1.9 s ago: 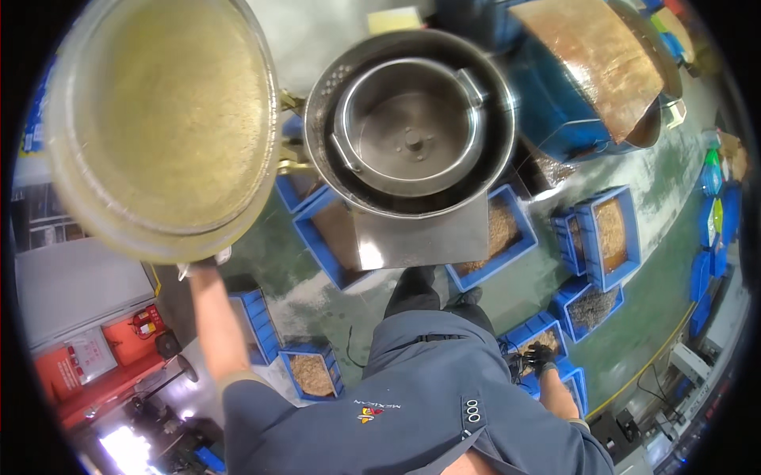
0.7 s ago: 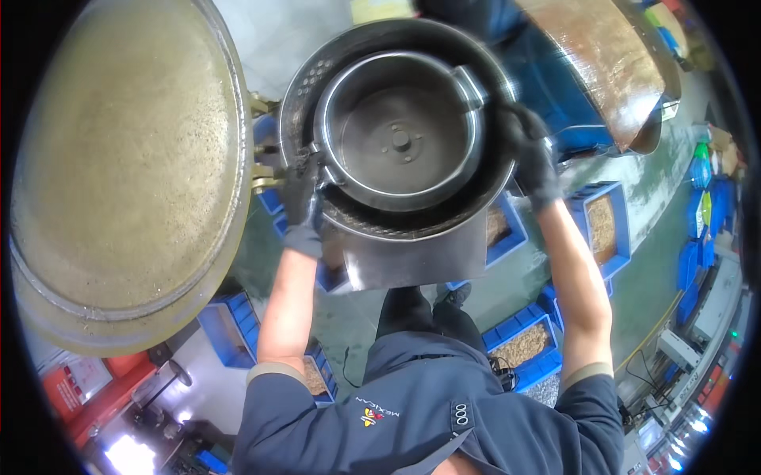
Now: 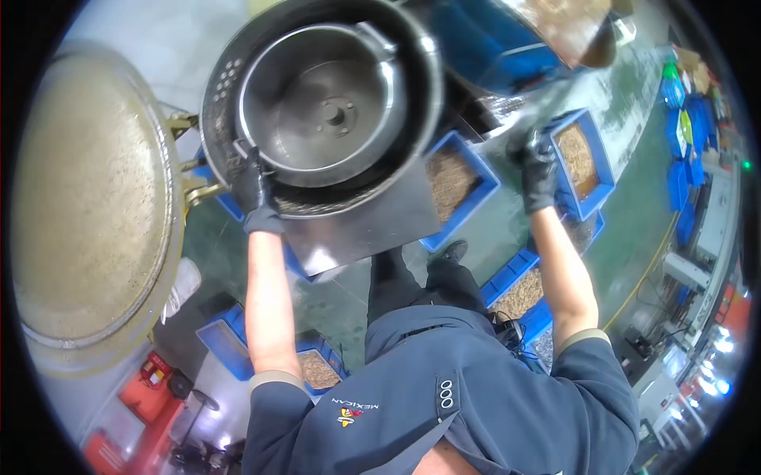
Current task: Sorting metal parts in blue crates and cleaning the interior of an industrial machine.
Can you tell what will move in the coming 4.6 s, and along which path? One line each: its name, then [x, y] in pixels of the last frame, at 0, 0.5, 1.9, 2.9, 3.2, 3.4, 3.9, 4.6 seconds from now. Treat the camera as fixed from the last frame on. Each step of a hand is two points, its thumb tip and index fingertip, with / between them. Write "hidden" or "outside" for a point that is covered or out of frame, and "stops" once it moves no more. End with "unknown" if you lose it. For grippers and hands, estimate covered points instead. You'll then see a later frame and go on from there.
perforated steel basket with two handles: [323, 104] [323, 104] [323, 104] [312, 114] [318, 102] [307, 90] outside outside
left hand: [257, 145]/[259, 147] [213, 182]/[218, 164] [210, 178]/[214, 167] [238, 164]/[242, 171] [239, 153]/[249, 157] [214, 142]/[226, 143] [73, 156]/[86, 123] unknown
right hand: [533, 145]/[531, 129] [463, 246]/[463, 248] [497, 255]/[495, 262] [352, 50]/[362, 52] [374, 40]/[368, 41] [364, 8]/[364, 14] unknown

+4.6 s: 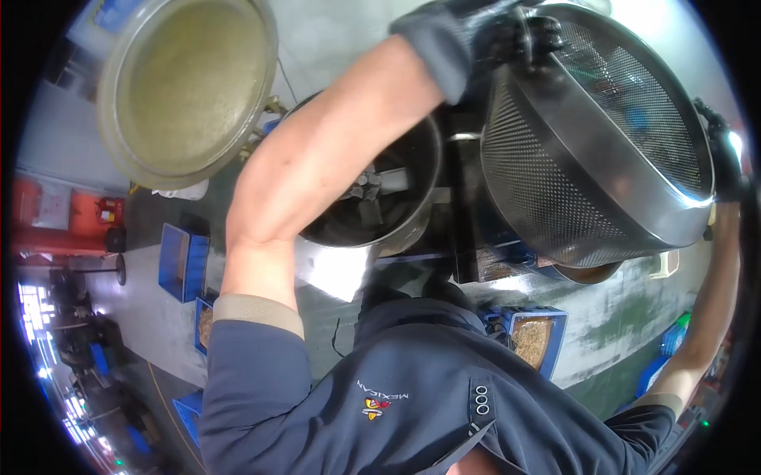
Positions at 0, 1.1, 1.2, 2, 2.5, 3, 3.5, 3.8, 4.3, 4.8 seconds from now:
perforated steel basket with two handles: [598, 142] [609, 152] [612, 155] [601, 162] stops
left hand: outside/[556, 5] [607, 82]/[607, 91] [609, 83]/[610, 93] [313, 168]/[320, 165] [354, 240]/[352, 239] [343, 234]/[341, 235] [362, 185]/[364, 186] [363, 174]/[366, 173] [348, 168]/[352, 163] unknown
right hand: [698, 119]/[695, 102] [682, 163]/[677, 157] [681, 166]/[676, 160] [533, 197]/[533, 169] [451, 144]/[459, 136] [451, 144]/[462, 137] [456, 150]/[470, 145] [454, 152]/[463, 145] [450, 146]/[462, 141] [460, 158]/[470, 149]

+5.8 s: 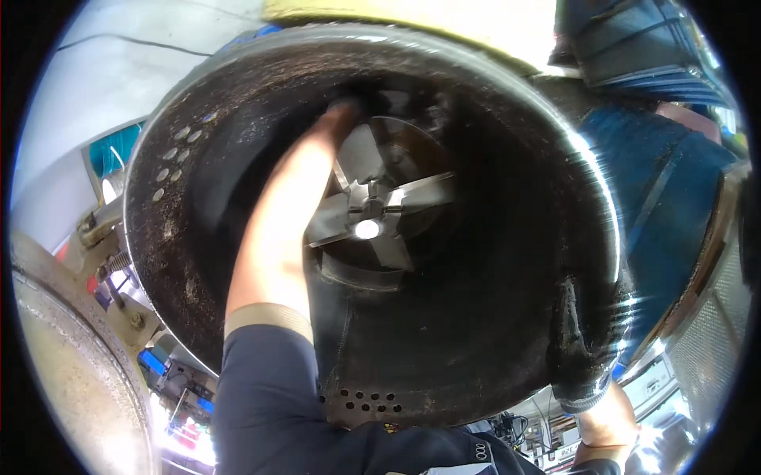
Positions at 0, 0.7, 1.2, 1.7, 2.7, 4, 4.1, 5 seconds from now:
left hand: [380, 87]/[383, 90] [451, 129]/[449, 116] [483, 185]/[483, 175] [451, 251]/[453, 244] [421, 255]/[424, 248] [456, 252]/[456, 244] [449, 247]/[446, 239] [462, 248]/[456, 247]
right hand: [566, 306]/[594, 262] [547, 323]/[566, 272] [539, 336]/[548, 283] [567, 307]/[597, 277] [551, 298]/[590, 270] [575, 276]/[603, 242] [569, 285]/[596, 250] [557, 293]/[602, 243]

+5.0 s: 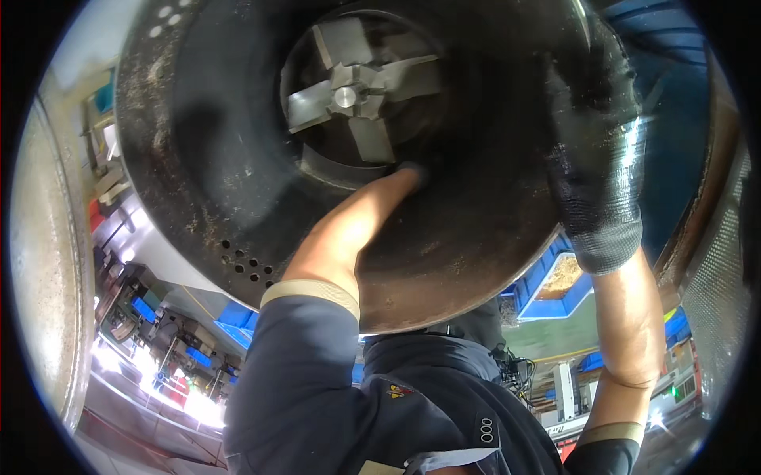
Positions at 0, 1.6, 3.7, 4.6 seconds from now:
left hand: [442, 159]/[436, 162] [413, 187]/[412, 186] unknown
right hand: [540, 129]/[577, 54] [547, 99]/[569, 25] unknown

